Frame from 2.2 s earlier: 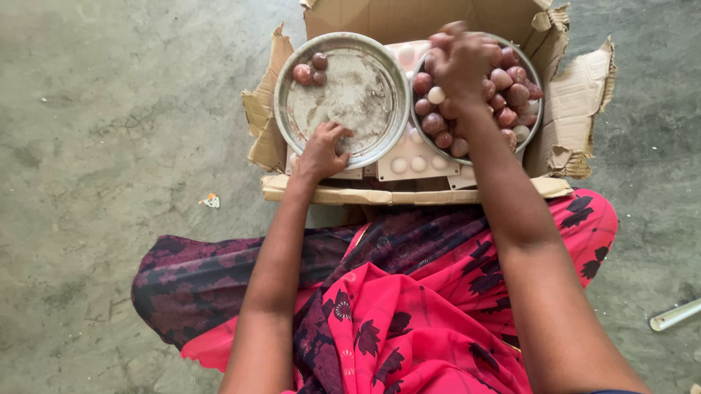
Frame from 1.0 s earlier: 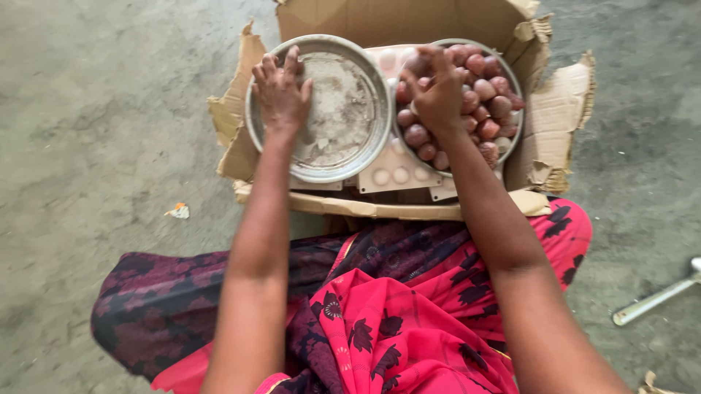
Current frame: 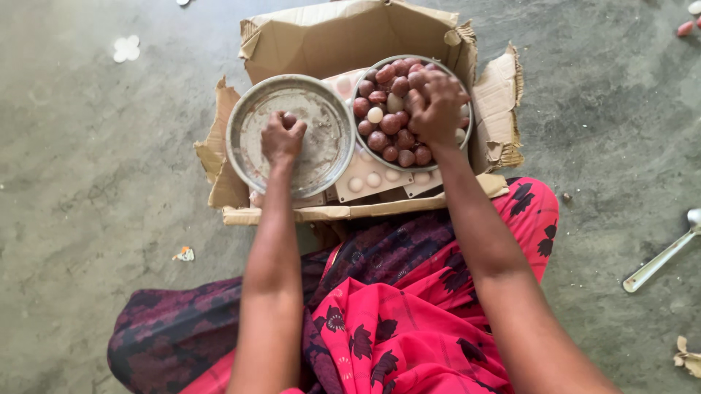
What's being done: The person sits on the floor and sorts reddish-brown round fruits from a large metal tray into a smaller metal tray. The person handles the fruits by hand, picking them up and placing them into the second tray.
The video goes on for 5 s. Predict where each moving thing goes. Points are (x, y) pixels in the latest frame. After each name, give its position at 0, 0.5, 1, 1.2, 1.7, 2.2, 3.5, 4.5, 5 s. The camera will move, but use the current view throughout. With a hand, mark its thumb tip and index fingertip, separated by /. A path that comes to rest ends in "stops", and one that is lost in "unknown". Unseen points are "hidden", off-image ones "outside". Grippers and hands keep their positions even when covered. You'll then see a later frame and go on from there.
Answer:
glossy red fruit: hidden (354, 130) (363, 118) (360, 119) (353, 120) (369, 124) (286, 130) (285, 126) (281, 126)
left hand: (303, 123)/(290, 114) (344, 103)/(358, 101) (370, 117)/(367, 112) (371, 120)/(363, 111) (366, 119)/(353, 113) (376, 134)/(367, 109) (290, 140)/(277, 122) (284, 134)/(279, 118) (287, 124)/(286, 113)
right hand: (413, 94)/(418, 75) (392, 108)/(390, 95) (377, 125)/(365, 101) (377, 116)/(374, 100) (411, 107)/(406, 100) (406, 110)/(404, 99) (297, 118)/(294, 109) (361, 126)/(359, 91) (333, 101)/(331, 92)

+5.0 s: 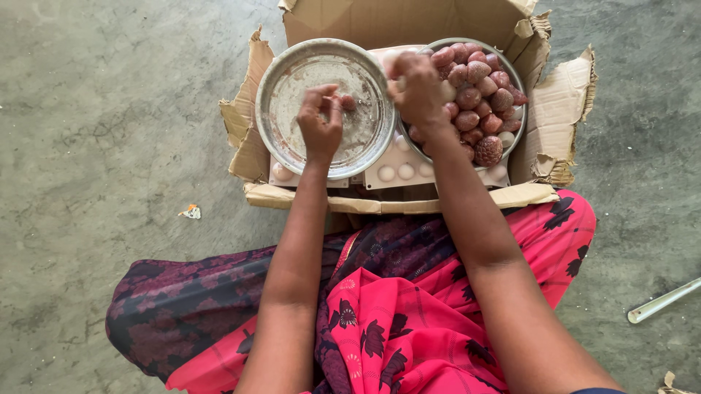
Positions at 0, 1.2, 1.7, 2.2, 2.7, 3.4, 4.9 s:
small round white fruit: hidden (358, 112) (350, 117) (341, 122) (333, 127) stops
dark maroon fruit: hidden hidden hidden hidden hidden (462, 58) (342, 91)
left hand: (337, 102)/(338, 90) (346, 127)/(339, 121) (345, 109)/(342, 107) (339, 123)/(327, 120) (329, 104)/(321, 97) (315, 114)/(302, 101) (307, 103)/(297, 91)
right hand: (389, 83)/(390, 72) (352, 124)/(355, 106) (346, 122)/(350, 106) (356, 112)/(359, 96) (348, 116)/(346, 79) (444, 53)/(460, 52) (351, 96)/(346, 82)

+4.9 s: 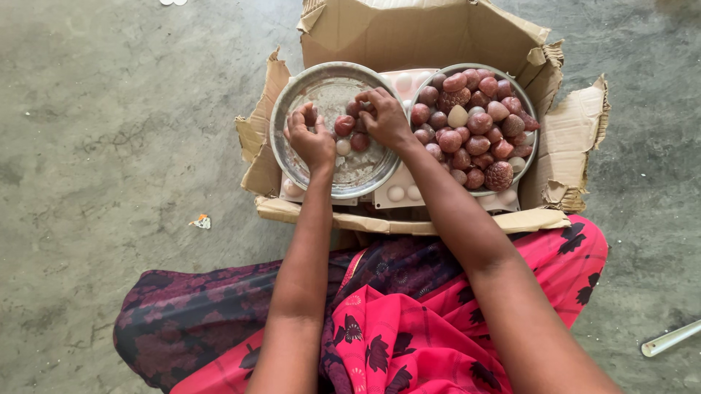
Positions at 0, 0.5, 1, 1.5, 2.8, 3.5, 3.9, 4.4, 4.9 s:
greyish-purple fruit: (310, 113) (327, 111) stops
plump reddish-brown fruit: hidden hidden (397, 93) (374, 114) stops
left hand: (321, 119)/(312, 107) (323, 128)/(323, 107) (333, 124)/(322, 107) (334, 124)/(325, 110) (338, 122)/(331, 113) (338, 122)/(333, 114) (339, 121)/(335, 115) (333, 110)/(352, 105) (338, 109)/(365, 114)
right hand: (364, 114)/(359, 100) (447, 91)/(442, 75) (389, 101)/(385, 87) (425, 90)/(429, 73) (416, 74)/(438, 46) (411, 108)/(431, 76) (407, 111)/(421, 92) (378, 121)/(378, 108) (360, 143)/(356, 129)

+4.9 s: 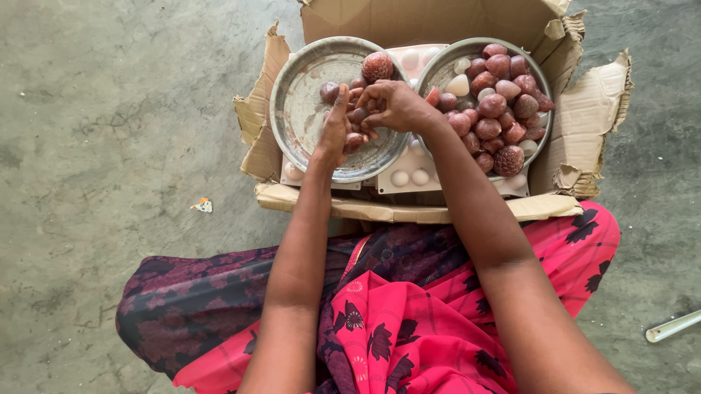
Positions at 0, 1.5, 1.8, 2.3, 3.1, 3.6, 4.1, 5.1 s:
red cone-shaped fruit: (433, 97) (433, 97) (433, 97) (433, 97) (430, 86) (429, 79) hidden hidden
left hand: (343, 87)/(372, 92) (378, 138)/(379, 133) (374, 150)/(381, 140) (366, 153)/(377, 138) (381, 139)/(389, 129) (383, 133)/(387, 126) (383, 137)/(381, 134) (393, 158)/(364, 142)
right hand: (366, 124)/(362, 109) (399, 94)/(399, 71) (396, 91)/(394, 64) (453, 66)/(452, 64) (424, 85)/(414, 72) (425, 82)/(437, 59) (412, 134)/(413, 131) (442, 126)/(445, 110)

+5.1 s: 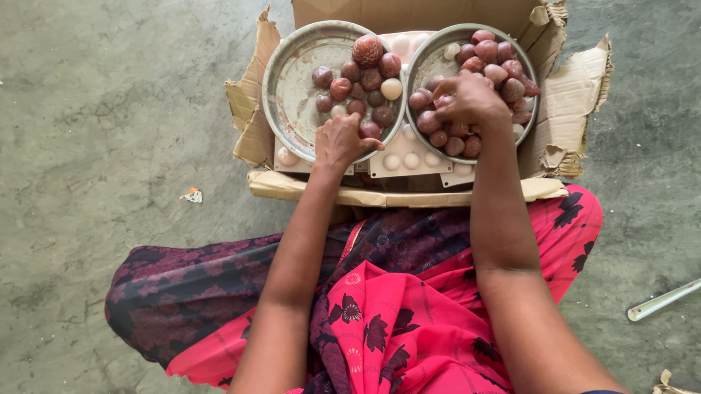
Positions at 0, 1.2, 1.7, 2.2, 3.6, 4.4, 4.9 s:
left hand: (386, 147)/(356, 132) (334, 97)/(326, 105) (327, 107)/(316, 106) (331, 118)/(316, 108) (341, 101)/(341, 96) (341, 101)/(341, 98) (357, 110)/(352, 103)
right hand: (434, 116)/(436, 100) (361, 122)/(354, 113) (348, 147)/(342, 139) (352, 135)/(341, 126) (414, 107)/(419, 82) (421, 112)/(412, 94) (364, 115)/(358, 93)

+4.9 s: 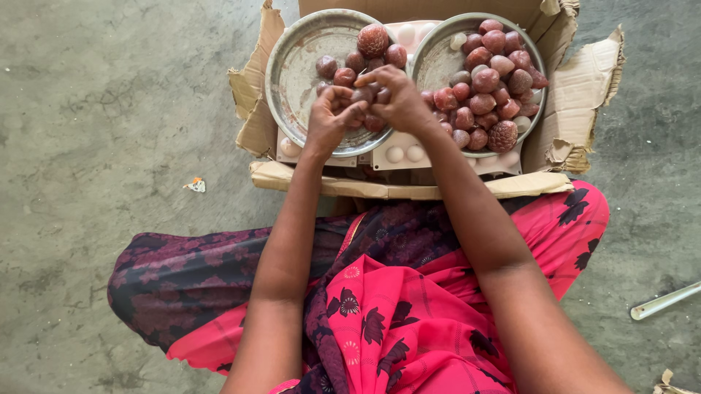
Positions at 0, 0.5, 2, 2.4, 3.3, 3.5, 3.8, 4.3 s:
round purplish fruit: (363, 96) (326, 120) (326, 120) (326, 120) (326, 120) (326, 120) (326, 120) hidden
left hand: (360, 102)/(356, 95) (306, 110)/(296, 107) (351, 105)/(356, 84) (312, 76)/(309, 68) (302, 69)/(296, 63) (298, 71)/(297, 64) (307, 67)/(301, 52) (369, 99)/(368, 95)
right hand: (367, 108)/(362, 85) (368, 92)/(375, 62) (360, 98)/(357, 67) (410, 85)/(420, 50) (457, 66)/(497, 26) (470, 64)/(516, 37) (463, 72)/(504, 53) (481, 81)/(503, 71)

